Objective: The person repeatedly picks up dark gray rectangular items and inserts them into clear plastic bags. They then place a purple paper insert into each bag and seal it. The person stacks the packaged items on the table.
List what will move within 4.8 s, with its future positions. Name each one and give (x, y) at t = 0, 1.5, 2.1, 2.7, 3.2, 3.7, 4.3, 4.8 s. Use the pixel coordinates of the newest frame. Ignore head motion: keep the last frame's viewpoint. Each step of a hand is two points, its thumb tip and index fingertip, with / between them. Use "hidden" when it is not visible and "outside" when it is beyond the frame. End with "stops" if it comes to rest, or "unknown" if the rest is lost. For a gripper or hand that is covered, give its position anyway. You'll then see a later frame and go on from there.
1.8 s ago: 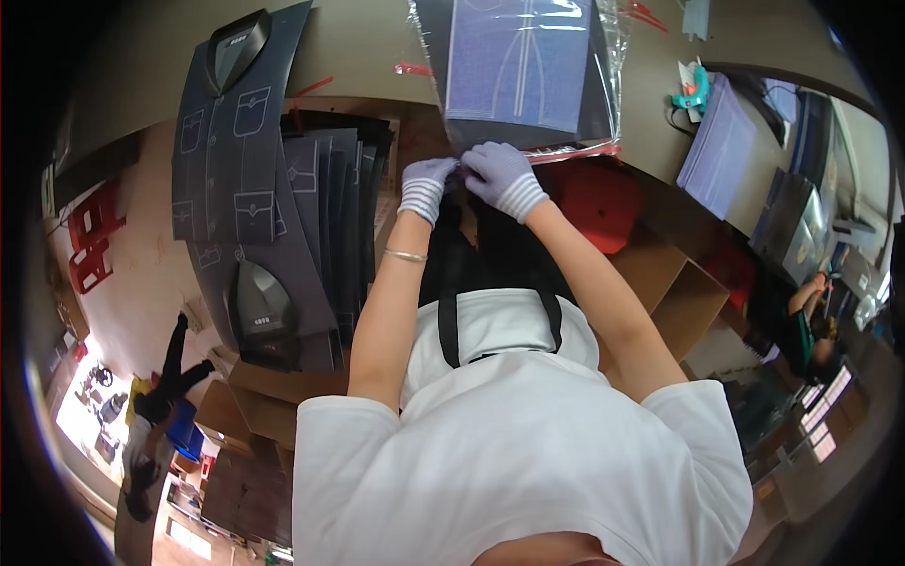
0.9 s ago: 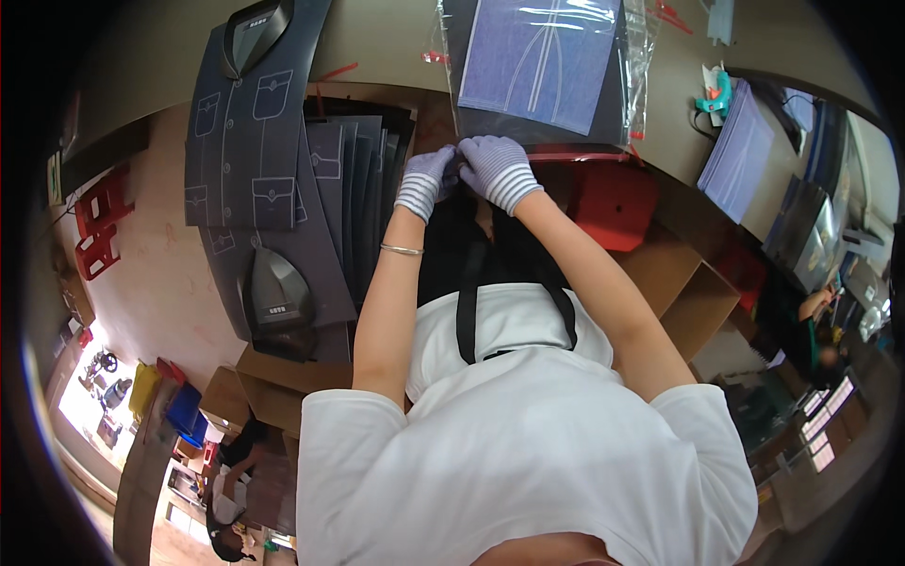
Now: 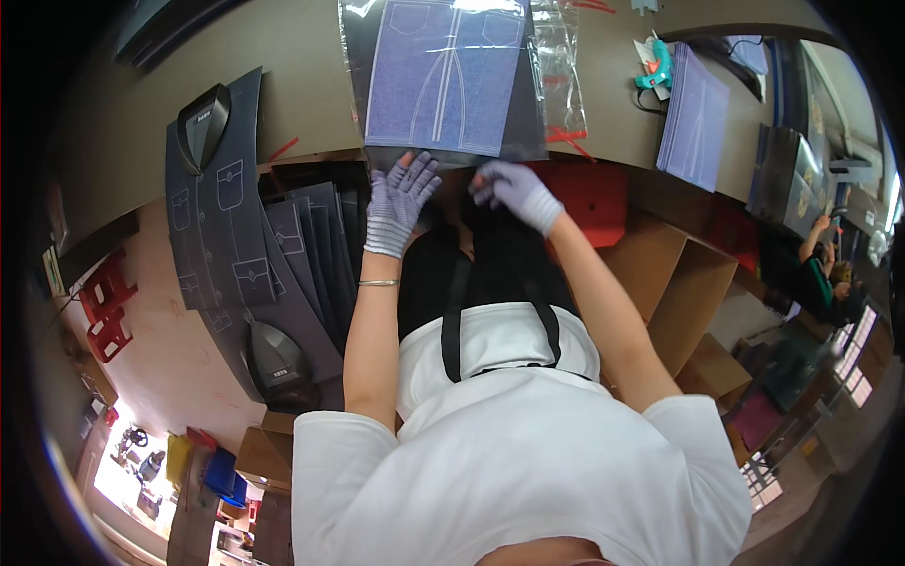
bagged paper shirt with purple insert: (445, 74) (594, 215) (596, 225) (596, 225) (596, 225) hidden hidden hidden
dark gray paper shirt: (216, 198) (192, 188) (130, 152) (659, 99) (686, 114) (653, 209) (579, 182) (635, 245)
clear plastic bag with orange header: hidden (484, 56) (484, 56) (470, 42) (472, 31) (459, 30) (437, 24) (465, 13)
left hand: (372, 167)/(413, 155) (200, 148)/(188, 115) unknown
right hand: (494, 189)/(482, 184) (541, 223)/(544, 211) (340, 241)/(330, 165) (649, 193)/(656, 183) (674, 197)/(671, 192) (656, 325)/(669, 312) (599, 294)/(608, 281) (698, 348)/(693, 323)

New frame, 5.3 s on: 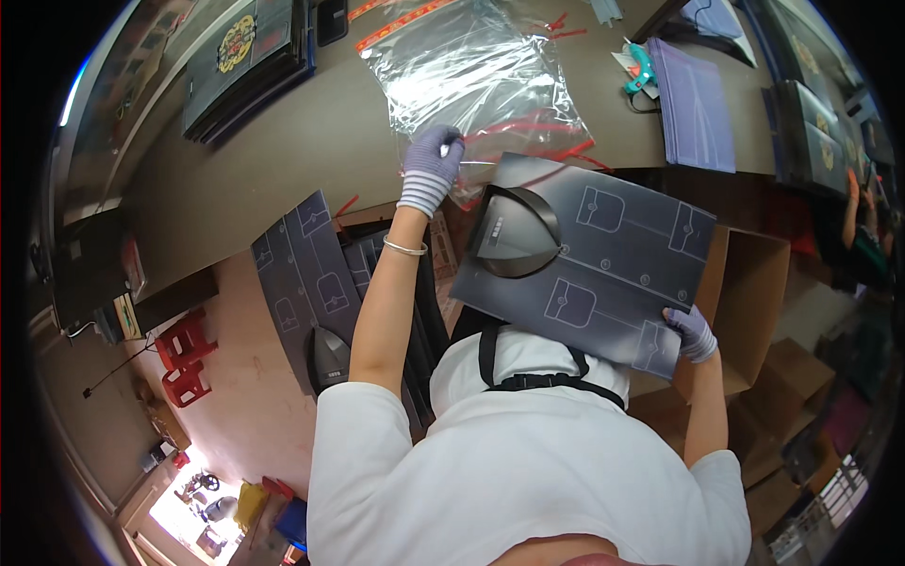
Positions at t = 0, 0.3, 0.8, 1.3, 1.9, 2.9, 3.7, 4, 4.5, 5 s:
dark gray paper shirt: (587, 262) (590, 226) (597, 213) (594, 209) (585, 209) (573, 206) (543, 201) (538, 200) (531, 193) (525, 191)
clear plastic bag with orange header: (470, 88) (461, 83) (461, 90) (458, 88) (456, 100) (459, 91) (468, 81) (466, 79) (465, 89) (509, 153)
left hand: (459, 139)/(455, 134) (485, 161)/(476, 154) (448, 178)/(439, 170) (452, 183)/(448, 177) (448, 192)/(444, 185) (443, 165)/(440, 160) (442, 155)/(442, 157) (444, 155)/(446, 156) (439, 161)/(436, 162) (482, 266)/(479, 269)
right hand: (668, 308)/(658, 298) (662, 286)/(657, 279) (658, 293)/(656, 283) (655, 292)/(647, 276) (644, 290)/(636, 276) (619, 282)/(612, 275) (558, 196)/(557, 190) (490, 135)/(480, 127) (570, 93)/(572, 91) (616, 221)/(616, 220)

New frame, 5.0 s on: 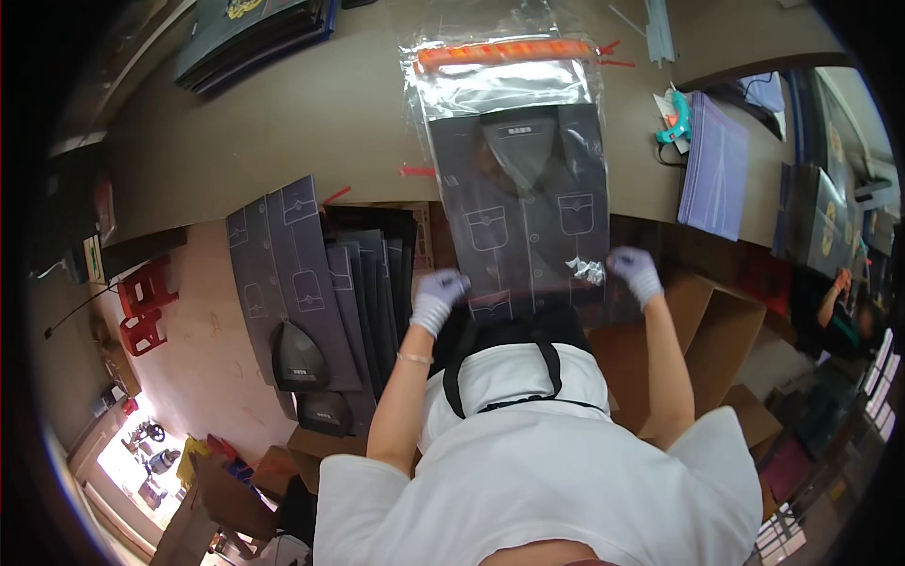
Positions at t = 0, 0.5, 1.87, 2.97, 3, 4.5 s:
dark gray paper shirt: (526, 212) (538, 103) (543, 106) (543, 106) (543, 106) (524, 135)
clear plastic bag with orange header: (519, 170) (531, 94) (543, 99) (534, 93) (535, 92) (523, 134)
purple paper trousers insert: hidden hidden (714, 172) (610, 261) (611, 260) (511, 119)
left hand: (467, 282)/(462, 284) (484, 242)/(486, 230) (512, 145)/(513, 137) (568, 171)/(563, 166) (568, 170)/(564, 165) (454, 229)/(469, 233)
right hand: (610, 262)/(610, 261) (637, 155)/(633, 152) (698, 214)/(669, 234) (596, 345)/(593, 339) (597, 341)/(592, 336) (482, 243)/(480, 234)

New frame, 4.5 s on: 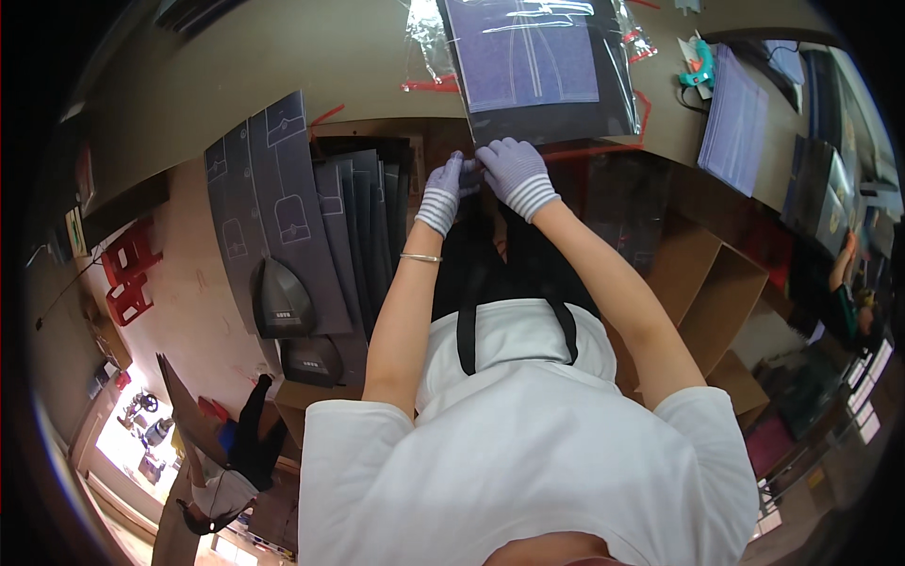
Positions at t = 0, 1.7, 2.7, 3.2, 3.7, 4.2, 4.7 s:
dark gray paper shirt: (540, 57) (596, 78) (628, 211) (643, 221) stops
clear plastic bag with orange header: (540, 54) (595, 79) (628, 214) (644, 225) stops
purple paper trousers insert: (526, 40) (574, 63) (639, 216) (647, 230) stops
dark gray paper shirt: (264, 212) (264, 212) (261, 232) (407, 155) (749, 176) (722, 167) (704, 176)
thin red peel strip: (587, 150) hidden (628, 102) (628, 102) (599, 86) (586, 167) (586, 140)
left hand: (456, 155)/(472, 161) (391, 102)/(420, 87) (302, 165)/(282, 166) (511, 281)/(519, 255) (532, 55)/(530, 53) (556, 205)/(563, 191) (532, 44)/(532, 50)
right hand: (488, 170)/(487, 159) (717, 94)/(707, 78) (549, 203)/(546, 200) (532, 145)/(537, 138) (740, 281)/(752, 273) (730, 267)/(735, 262) (710, 283)/(725, 278)

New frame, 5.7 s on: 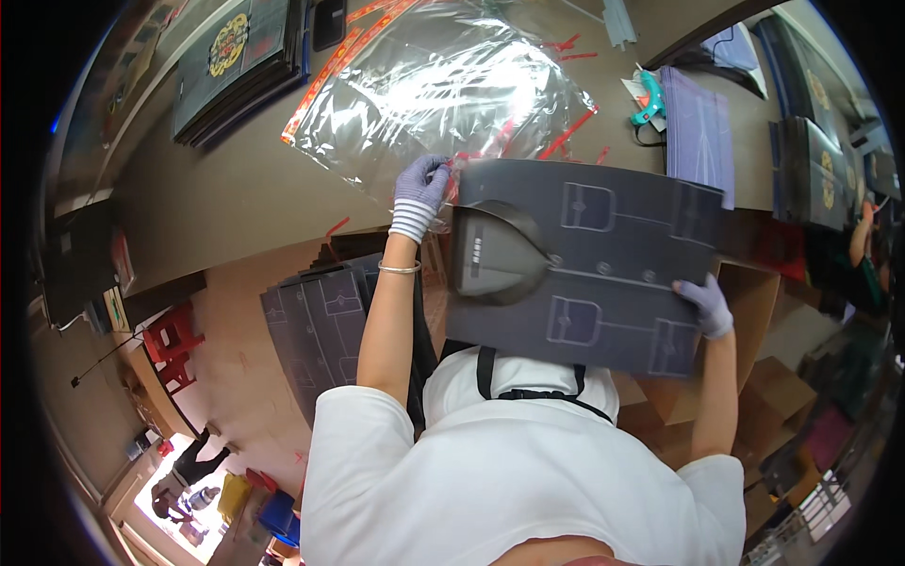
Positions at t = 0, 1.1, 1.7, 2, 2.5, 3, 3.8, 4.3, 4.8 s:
dark gray paper shirt: (583, 266) (551, 206) (556, 217) (559, 219) (547, 209) (522, 206) (522, 207) (523, 210) (530, 189)
clear plastic bag with orange header: (396, 113) (382, 140) (386, 139) (390, 141) (407, 138) (433, 107) (465, 102) (486, 143) (517, 188)
left hand: (444, 168)/(445, 164) (401, 225)/(390, 221) (405, 233)/(400, 230) (410, 233)/(405, 230) (432, 232)/(427, 228) (424, 182)/(424, 182) (443, 187)/(433, 188) (465, 248)/(465, 250) (499, 325)/(503, 318)
right hand: (681, 284)/(675, 270) (631, 242)/(631, 234) (640, 262)/(640, 259) (639, 269)/(638, 265) (616, 275)/(623, 261) (607, 194)/(608, 199) (577, 124)/(579, 115) (604, 184)/(604, 176) (626, 237)/(625, 233)

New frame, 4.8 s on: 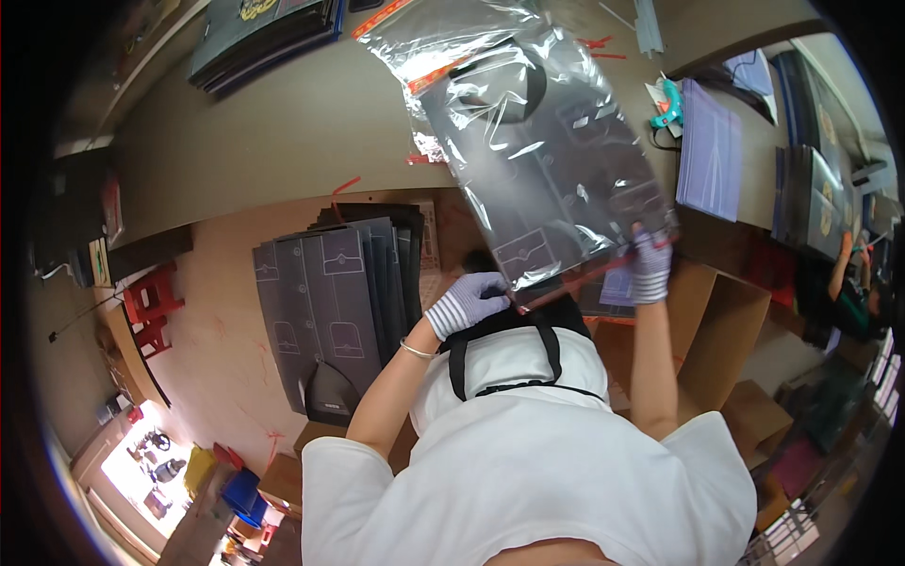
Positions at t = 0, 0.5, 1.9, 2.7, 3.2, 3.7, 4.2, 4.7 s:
dark gray paper shirt: (552, 170) (507, 107) (506, 132) (497, 130) (485, 143) (475, 136) (471, 118) (676, 262)
clear plastic bag with orange header: (544, 163) (504, 103) (502, 125) (496, 128) (485, 143) (475, 136) (471, 118) (674, 256)
purple paper trousers insert: (710, 151) (710, 151) (512, 106) (486, 114) (480, 125) (474, 128) (471, 109) (666, 279)
thin red peel strip: hidden hidden hidden (541, 204) (612, 194) hidden hidden hidden
left hand: (505, 302)/(509, 295) (480, 185)/(488, 183) (521, 177)/(522, 171) (461, 236)/(474, 243) (435, 226)/(444, 230) (421, 210)/(451, 198) (393, 189)/(421, 173) (464, 214)/(479, 215)
right hand: (638, 229)/(637, 225) (577, 216)/(571, 204) (577, 189)/(563, 168) (482, 248)/(477, 236) (667, 198)/(671, 197) (520, 237)/(509, 231) (532, 78)/(541, 75) (735, 317)/(735, 297)

